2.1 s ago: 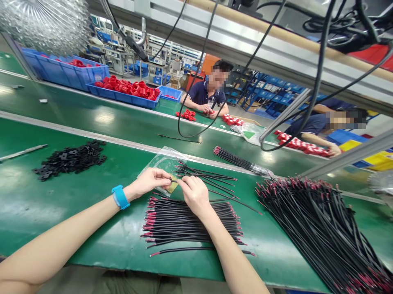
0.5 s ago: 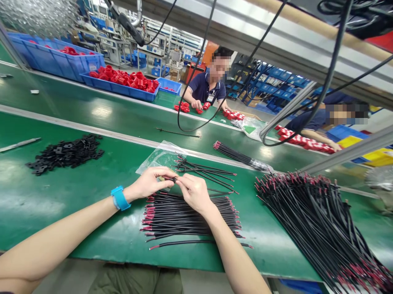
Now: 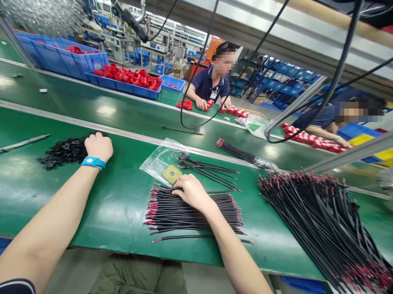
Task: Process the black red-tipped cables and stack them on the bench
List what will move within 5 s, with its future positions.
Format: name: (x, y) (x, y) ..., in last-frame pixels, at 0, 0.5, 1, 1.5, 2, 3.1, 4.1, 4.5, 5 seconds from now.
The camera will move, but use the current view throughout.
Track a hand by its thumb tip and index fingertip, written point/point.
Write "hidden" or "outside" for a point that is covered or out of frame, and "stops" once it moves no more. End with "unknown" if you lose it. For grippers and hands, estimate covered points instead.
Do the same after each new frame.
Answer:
black red-tipped cable: (195, 193) (207, 183) (212, 190) (207, 189) (207, 189) (203, 190) (202, 187) (210, 174) hidden
small black plastic clip: hidden hidden hidden (169, 163) (170, 166) (176, 176) (176, 176) (189, 163) hidden
left hand: (111, 142)/(104, 141) (107, 141)/(104, 141) (114, 138)/(111, 137) (170, 163)/(173, 162) (171, 165)/(174, 164) (174, 176)/(183, 175) (173, 177)/(179, 157) (126, 145)/(121, 145) (110, 146)/(112, 148)
right hand: (172, 192)/(174, 191) (182, 176)/(179, 175) (182, 178)/(181, 180) (183, 173)/(180, 174) (183, 174)/(180, 174) (180, 177)/(178, 183) (179, 176)/(176, 181) (191, 167)/(192, 162) (173, 191)/(176, 193)

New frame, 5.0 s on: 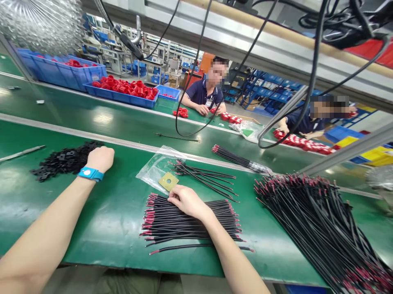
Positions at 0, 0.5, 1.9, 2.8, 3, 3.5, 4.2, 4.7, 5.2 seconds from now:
black red-tipped cable: (192, 203) (202, 203) (200, 189) (206, 188) (206, 188) (206, 191) (209, 188) (209, 187) (208, 194)
small black plastic clip: hidden hidden hidden hidden hidden (136, 157) (162, 170) (164, 173) (169, 178)
left hand: (107, 155)/(109, 156) (107, 157)/(108, 158) (169, 182)/(173, 180) (106, 158)/(105, 160) (109, 156)/(109, 158) (139, 158)/(139, 158) (162, 168)/(165, 168) (165, 170)/(168, 171) (170, 180)/(173, 177)
right hand: (170, 199)/(173, 200) (175, 193)/(174, 196) (176, 181)/(173, 184) (176, 183)/(180, 180) (172, 187)/(176, 185) (181, 189)/(177, 189) (179, 181)/(176, 183) stops

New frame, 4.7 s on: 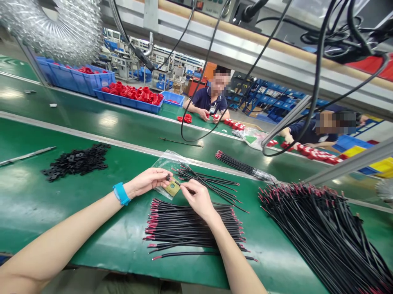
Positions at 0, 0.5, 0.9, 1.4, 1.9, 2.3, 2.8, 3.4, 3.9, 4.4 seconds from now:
black red-tipped cable: (212, 194) (212, 200) (206, 199) (207, 199) (205, 198) (211, 185) hidden hidden hidden hidden
black red-tipped cable: hidden hidden hidden hidden hidden hidden hidden (195, 208) (195, 207) (209, 200)
small black plastic clip: (168, 177) (173, 183) (175, 188) (176, 184) (175, 185) (188, 176) hidden hidden hidden hidden
left hand: (169, 175)/(172, 176) (174, 185)/(177, 182) (176, 189)/(183, 188) (175, 185)/(175, 182) (175, 188)/(177, 186) (167, 172)/(169, 163) (106, 160)/(107, 163) (121, 162)/(122, 165) (133, 163)/(132, 166) (138, 162)/(137, 163)
right hand: (183, 187)/(179, 188) (181, 187)/(178, 186) (181, 187)/(180, 197) (179, 187)/(176, 187) (180, 187)/(176, 193) (197, 177)/(195, 177) (181, 193)/(182, 192) (172, 210)/(174, 209) (172, 209)/(174, 207) (182, 189)/(181, 190)

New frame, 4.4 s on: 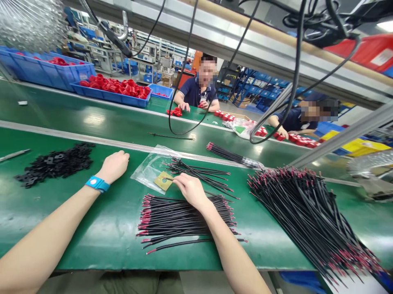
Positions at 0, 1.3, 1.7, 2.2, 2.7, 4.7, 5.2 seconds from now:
black red-tipped cable: (200, 190) (199, 193) (199, 191) (197, 190) (195, 198) hidden hidden
small black plastic clip: hidden (160, 172) (161, 174) (162, 179) (167, 186) hidden hidden
left hand: (127, 160)/(126, 161) (159, 174)/(163, 171) (159, 176)/(164, 174) (163, 182)/(165, 178) (164, 191)/(168, 186) (96, 157)/(96, 160) (124, 159)/(126, 158)
right hand: (173, 182)/(172, 183) (174, 180)/(172, 184) (176, 178)/(173, 181) (171, 183)/(172, 184) (169, 184)/(168, 191) (167, 192)/(171, 188) (164, 199)/(166, 199)

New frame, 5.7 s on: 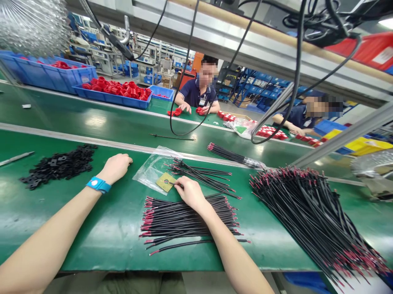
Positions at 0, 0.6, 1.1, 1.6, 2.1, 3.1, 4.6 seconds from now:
small black plastic clip: (130, 163) (160, 170) (163, 172) (163, 172) (167, 180) (170, 182) (170, 177)
left hand: (128, 163)/(131, 164) (160, 170)/(162, 167) (163, 173)/(166, 171) (164, 173)/(166, 170) (167, 181)/(173, 179) (166, 184)/(169, 163) (168, 179)/(168, 163)
right hand: (177, 186)/(176, 186) (177, 182)/(174, 182) (176, 181)/(173, 180) (175, 182)/(171, 181) (175, 183)/(172, 184) (173, 181)/(170, 189) (178, 182)/(174, 179)

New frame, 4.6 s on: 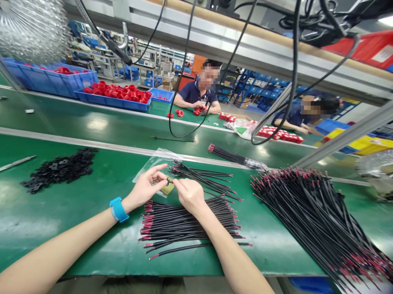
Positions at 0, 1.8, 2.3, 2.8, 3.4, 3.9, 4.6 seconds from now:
black red-tipped cable: hidden (185, 210) (195, 204) (203, 198) (209, 188) stops
small black plastic clip: hidden hidden hidden (124, 159) (145, 164) (161, 174) (165, 179)
right hand: (177, 185)/(173, 181) (168, 212)/(170, 210) unknown

